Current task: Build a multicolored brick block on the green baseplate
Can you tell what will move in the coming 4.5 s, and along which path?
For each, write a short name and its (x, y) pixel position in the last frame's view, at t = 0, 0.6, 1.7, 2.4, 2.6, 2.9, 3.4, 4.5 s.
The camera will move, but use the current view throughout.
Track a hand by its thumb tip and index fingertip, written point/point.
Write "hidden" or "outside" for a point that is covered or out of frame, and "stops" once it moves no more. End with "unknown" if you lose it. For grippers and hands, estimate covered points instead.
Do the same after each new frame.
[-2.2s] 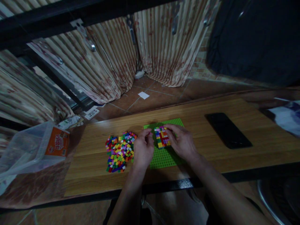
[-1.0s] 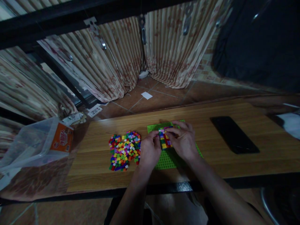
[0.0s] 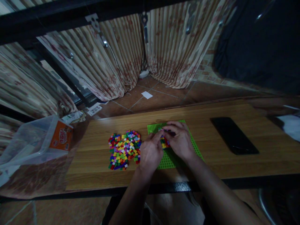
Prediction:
small pink brick: hidden hidden (160, 134) (163, 131) (167, 129) (165, 128) (161, 131) (162, 131)
left hand: (158, 139)/(163, 132) (158, 141)/(164, 133) (159, 138)/(159, 125) (157, 136)/(159, 130) (156, 136)/(157, 131) (156, 136)/(158, 131) (157, 138)/(159, 132) (158, 139)/(161, 131)
right hand: (165, 131)/(162, 129) (165, 132)/(161, 130) (162, 136)/(158, 133) (166, 132)/(164, 131) (170, 130)/(168, 129) (169, 130)/(164, 128) (166, 131)/(163, 130) (164, 133)/(167, 122)

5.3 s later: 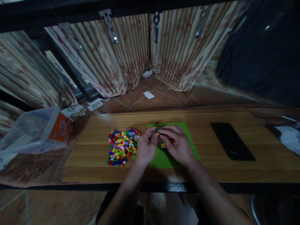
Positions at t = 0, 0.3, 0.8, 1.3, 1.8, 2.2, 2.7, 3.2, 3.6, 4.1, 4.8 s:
small yellow brick: (158, 134) (159, 136) (160, 134) (166, 131) (166, 131) (166, 131) hidden hidden hidden hidden hidden
small orange brick: hidden hidden hidden hidden hidden hidden hidden hidden (139, 134) (139, 134) (146, 133)
left hand: (157, 134)/(159, 128) (158, 136)/(162, 130) (160, 134)/(160, 130) (157, 137)/(159, 132) (159, 138)/(161, 132) (159, 138)/(162, 132) (159, 138)/(161, 132) (160, 140)/(163, 133) (158, 140)/(162, 133) (138, 137)/(140, 133) (139, 138)/(143, 136)
right hand: (161, 136)/(157, 133) (161, 137)/(156, 136) (162, 137)/(159, 134) (168, 132)/(166, 131) (169, 132)/(167, 132) (167, 131)/(167, 129) stops

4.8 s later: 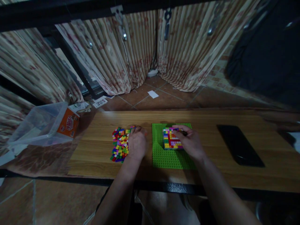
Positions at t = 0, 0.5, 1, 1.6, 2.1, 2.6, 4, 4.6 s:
small orange brick: (151, 132) (158, 132) (165, 134) (165, 134) (165, 134) (165, 134) (175, 131) (173, 131)
left hand: (143, 136)/(147, 134) (158, 131)/(159, 131) (167, 133)/(167, 139) (165, 134)/(166, 137) (167, 133)/(167, 138) (166, 133)/(166, 139) (164, 138)/(166, 133) (164, 139)/(166, 134)
right hand: (173, 131)/(172, 128) (177, 129)/(174, 126) (163, 138)/(163, 134) (164, 138)/(163, 135) (166, 136)/(163, 136) (165, 136)/(163, 135) (176, 132)/(175, 131) (173, 131)/(174, 126)

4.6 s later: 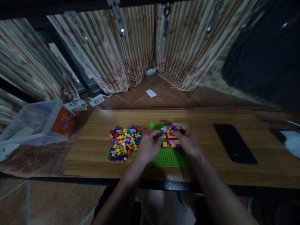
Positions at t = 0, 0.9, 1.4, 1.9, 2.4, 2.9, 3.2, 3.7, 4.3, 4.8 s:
small lime green brick: hidden hidden hidden (156, 132) (162, 132) (162, 131) (159, 132) stops
left hand: (162, 138)/(164, 133) (121, 131)/(126, 125) (122, 131)/(125, 128) (159, 136)/(157, 133) (165, 135)/(165, 135) (165, 135)/(163, 136) (161, 134)/(160, 134) (162, 135)/(160, 136) stops
right hand: (170, 130)/(171, 125) (171, 129)/(171, 126) (173, 128)/(173, 124) (168, 131)/(165, 129) (167, 133)/(164, 132) (173, 132)/(170, 130) (180, 128)/(177, 128) (178, 131)/(176, 131) stops

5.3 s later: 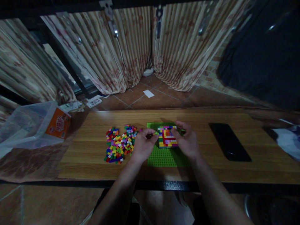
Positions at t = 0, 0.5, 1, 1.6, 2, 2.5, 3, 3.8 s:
small lime green brick: (156, 133) (156, 134) (156, 133) (157, 134) (158, 134) (160, 133) (166, 130) (173, 130)
left hand: (158, 136)/(158, 137) (158, 136)/(158, 136) (158, 136)/(158, 136) (158, 136)/(158, 137) (160, 136)/(160, 136) (161, 136)/(163, 132) (161, 135)/(163, 132) (156, 134)/(158, 131)
right hand: (173, 129)/(174, 123) (171, 129)/(170, 125) (172, 130)/(171, 125) (171, 130)/(170, 125) (172, 129)/(170, 125) (162, 135)/(160, 133) (169, 133)/(166, 131) (176, 131)/(173, 131)

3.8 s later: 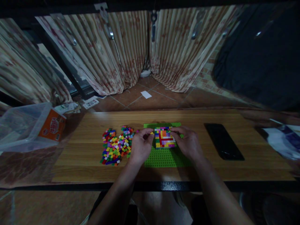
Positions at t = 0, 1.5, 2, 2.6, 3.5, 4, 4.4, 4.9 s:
small yellow brick: (152, 133) (152, 134) (153, 135) (153, 134) (153, 135) (153, 135) (154, 133) (159, 136)
left hand: (153, 135)/(155, 132) (153, 136)/(156, 133) (153, 136)/(156, 132) (153, 136)/(156, 132) (154, 137)/(157, 133) (154, 137)/(157, 134) (154, 135)/(156, 132) (159, 136)/(160, 129)
right hand: (172, 132)/(169, 132) (168, 128)/(168, 126) (168, 128)/(168, 127) (168, 128)/(167, 127) (171, 132)/(168, 126) (170, 131)/(167, 127) (169, 131)/(168, 124) (162, 139)/(157, 133)

